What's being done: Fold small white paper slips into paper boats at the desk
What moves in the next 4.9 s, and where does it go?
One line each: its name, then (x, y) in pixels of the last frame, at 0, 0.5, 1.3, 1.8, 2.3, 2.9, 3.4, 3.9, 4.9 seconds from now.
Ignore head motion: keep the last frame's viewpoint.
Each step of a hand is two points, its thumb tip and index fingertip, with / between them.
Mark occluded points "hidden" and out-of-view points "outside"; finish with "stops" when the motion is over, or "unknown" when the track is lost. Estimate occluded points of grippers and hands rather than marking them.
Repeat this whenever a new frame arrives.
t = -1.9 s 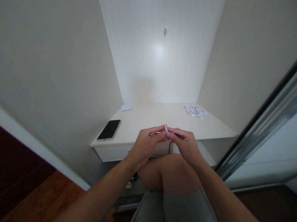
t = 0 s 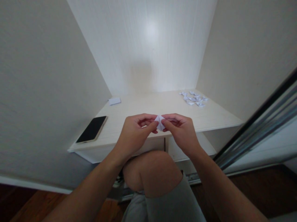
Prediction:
small white folded paper slip: (160, 123) (160, 127) (154, 131) (153, 134) (153, 134) (152, 132) (151, 130) (151, 133) (154, 144)
left hand: (161, 124)/(161, 120) (161, 127)/(163, 123) (156, 129)/(155, 127) (155, 131)/(153, 131) (155, 131)/(152, 131) (153, 129)/(153, 128) (152, 128)/(152, 129) (152, 131)/(152, 128) (155, 142)/(152, 141)
right hand: (160, 121)/(160, 119) (162, 121)/(162, 126) (153, 125)/(156, 129) (153, 128)/(156, 133) (150, 130)/(152, 134) (150, 127)/(153, 130) (149, 127)/(152, 129) (150, 132)/(154, 132) (153, 142)/(157, 142)

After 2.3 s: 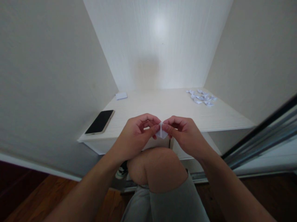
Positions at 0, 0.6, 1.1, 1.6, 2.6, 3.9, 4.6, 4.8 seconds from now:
small white folded paper slip: (161, 130) (161, 128) (160, 126) (160, 129) (163, 140) (159, 137) (158, 132) (157, 133)
left hand: (164, 127)/(161, 127) (162, 125)/(162, 124) (161, 124)/(160, 125) (161, 127)/(161, 124) (165, 138)/(160, 137) (161, 134)/(159, 132) (159, 128)/(156, 127) (159, 131)/(155, 127)
right hand: (160, 125)/(161, 130) (160, 123)/(163, 126) (158, 123)/(161, 125) (160, 127)/(162, 128) (162, 138)/(165, 138) (160, 130)/(161, 135) (156, 124)/(159, 129) (157, 125)/(159, 130)

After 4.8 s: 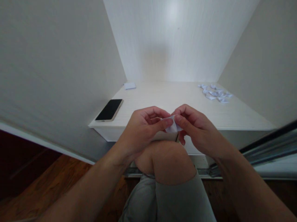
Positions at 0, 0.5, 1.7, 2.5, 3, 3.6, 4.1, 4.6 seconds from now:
small white folded paper slip: (172, 125) (170, 126) (168, 123) (170, 143) (165, 139) (166, 136) (168, 134) (166, 129)
left hand: (175, 123)/(170, 118) (172, 120)/(170, 117) (164, 121)/(167, 112) (166, 140)/(163, 136) (165, 134)/(165, 134) (166, 132)/(165, 133) (168, 131)/(168, 129) (168, 126)/(165, 125)
right hand: (174, 116)/(174, 122) (173, 117)/(175, 125) (174, 120)/(170, 115) (171, 135)/(166, 136) (166, 136)/(162, 135) (165, 134)/(163, 132) (171, 131)/(169, 129) (167, 125)/(164, 122)

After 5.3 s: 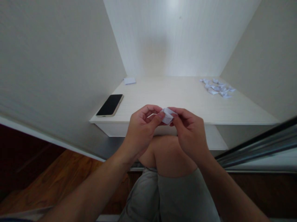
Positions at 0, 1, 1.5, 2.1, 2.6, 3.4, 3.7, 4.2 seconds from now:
small white folded paper slip: (168, 116) (164, 114) (163, 113) (164, 112) (164, 113) (166, 109) (167, 109) (169, 111)
left hand: (166, 114)/(163, 113) (162, 113)/(162, 109) (160, 112)/(164, 106) (160, 111)/(165, 107) (162, 111)/(164, 106) (162, 109)/(167, 107) (163, 109)/(168, 107) (164, 111)/(171, 107)
right hand: (171, 114)/(166, 110) (171, 115)/(165, 112) (168, 117)/(163, 112) (168, 114)/(165, 113) (170, 113)/(162, 111) (169, 115)/(162, 109) (170, 114)/(162, 110) (167, 109)/(165, 111)

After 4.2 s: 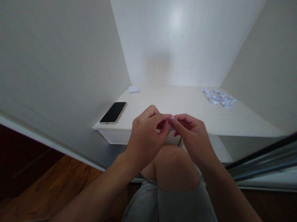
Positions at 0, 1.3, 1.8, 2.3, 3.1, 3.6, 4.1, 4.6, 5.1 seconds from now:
small white folded paper slip: (172, 121) (175, 120) (175, 123) (174, 122) (175, 123) (175, 123) (169, 118) (173, 119) (183, 121)
left hand: (167, 121)/(174, 118) (168, 120)/(169, 117) (168, 122)/(170, 121) (168, 121)/(169, 122) (168, 121)/(169, 121) (166, 120)/(171, 120) (161, 115)/(162, 113) (172, 125)/(174, 118) (180, 128)/(186, 122)
right hand: (170, 119)/(168, 121) (169, 117)/(169, 118) (169, 118)/(173, 115) (171, 119)/(176, 113) (171, 117)/(175, 112) (170, 116)/(173, 115) (172, 123)/(173, 111) (177, 127)/(173, 125) (188, 126)/(188, 126)

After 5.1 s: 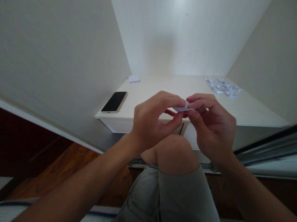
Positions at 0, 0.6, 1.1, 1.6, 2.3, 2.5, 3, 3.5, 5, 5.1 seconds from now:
small white folded paper slip: (184, 107) (191, 108) (193, 112) (194, 112) (198, 114) (197, 119) (191, 118) (195, 110) (188, 96) (186, 97)
left hand: (181, 115)/(187, 108) (190, 112)/(196, 107) (189, 115)/(202, 111) (191, 113)/(201, 109) (192, 121)/(196, 122) (189, 123)/(197, 127) (182, 122)/(194, 132) (187, 115)/(196, 121) (189, 94)/(187, 99) (186, 94)/(185, 100)
right hand: (189, 111)/(189, 111) (196, 110)/(198, 110) (199, 115)/(202, 117) (199, 115)/(198, 118) (203, 116)/(202, 119) (201, 121)/(193, 117) (197, 121)/(190, 124) (194, 112)/(191, 109) (189, 97)/(186, 94) (188, 99)/(186, 96)

